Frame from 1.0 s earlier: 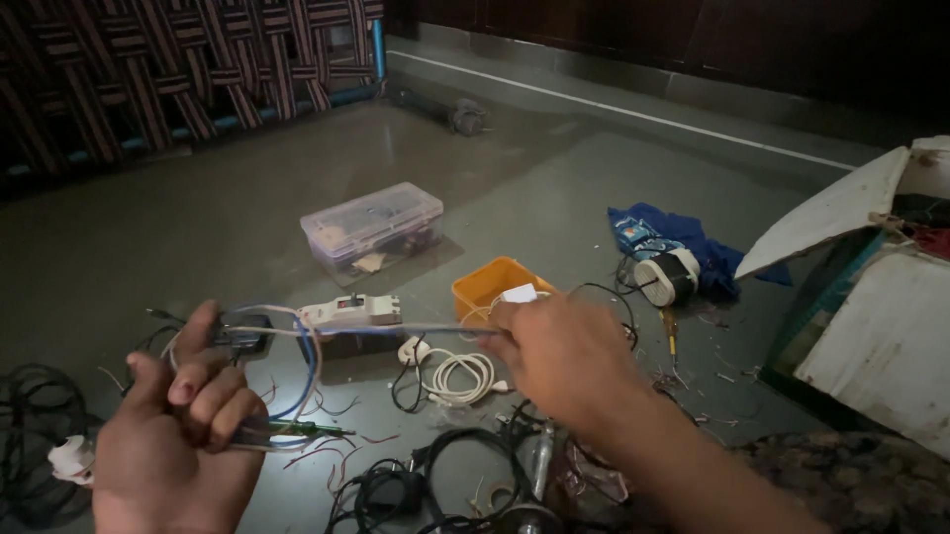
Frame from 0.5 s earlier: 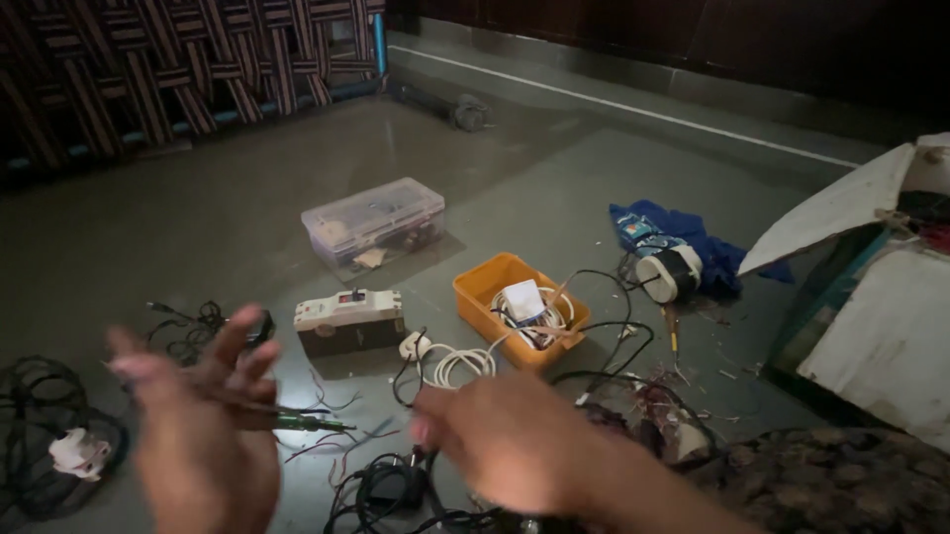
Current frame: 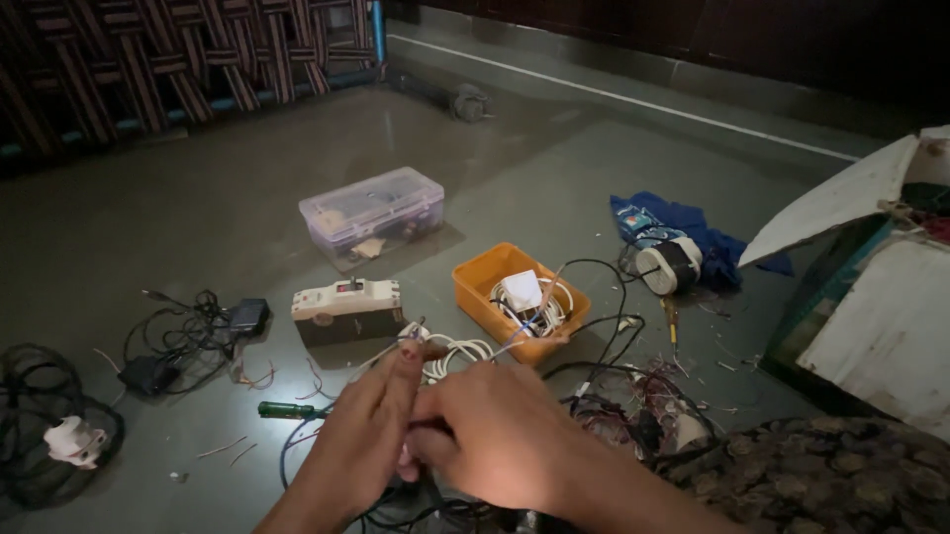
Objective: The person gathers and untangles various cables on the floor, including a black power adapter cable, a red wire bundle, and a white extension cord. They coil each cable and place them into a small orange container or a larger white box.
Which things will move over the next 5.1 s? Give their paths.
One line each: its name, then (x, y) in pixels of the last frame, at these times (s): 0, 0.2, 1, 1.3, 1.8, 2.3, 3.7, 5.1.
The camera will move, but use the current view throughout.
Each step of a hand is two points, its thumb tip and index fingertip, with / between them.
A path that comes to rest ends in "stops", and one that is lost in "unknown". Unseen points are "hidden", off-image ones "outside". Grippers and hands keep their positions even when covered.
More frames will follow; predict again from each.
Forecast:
blue and white wire bundle: (319, 415) (428, 388) (394, 303) (391, 292) (390, 297) (396, 309) (414, 264) (288, 296)
left hand: (416, 348)/(445, 358) (453, 371)/(442, 411) (318, 306)/(319, 378) (316, 290)/(347, 353) (240, 279)/(283, 358) (289, 296)/(324, 335) (300, 285)/(335, 325) (52, 289)/(137, 260)
right hand: (420, 449)/(415, 449) (452, 405)/(439, 358) (461, 300)/(445, 345) (441, 287)/(446, 345) (446, 325)/(428, 359) (439, 375)/(422, 397) (494, 270)/(482, 311) (498, 320)/(506, 310)

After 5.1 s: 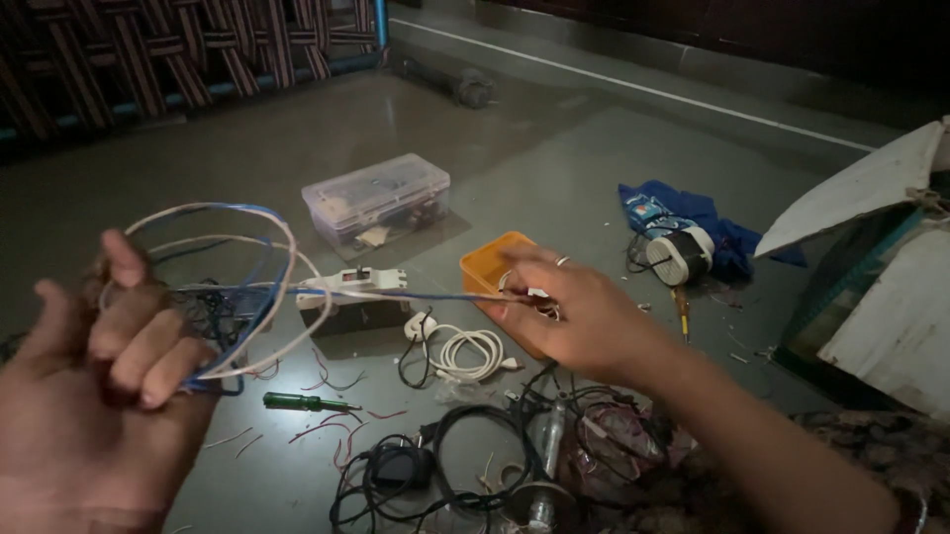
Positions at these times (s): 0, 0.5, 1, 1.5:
blue and white wire bundle: (282, 289) (178, 346) (410, 328) (455, 402)
left hand: (34, 283)/(122, 252) outside/(12, 298) (419, 324)/(445, 348) (471, 411)/(457, 450)
right hand: (499, 313)/(507, 303) (498, 373)/(502, 346) (437, 403)/(433, 376) (463, 439)/(435, 384)

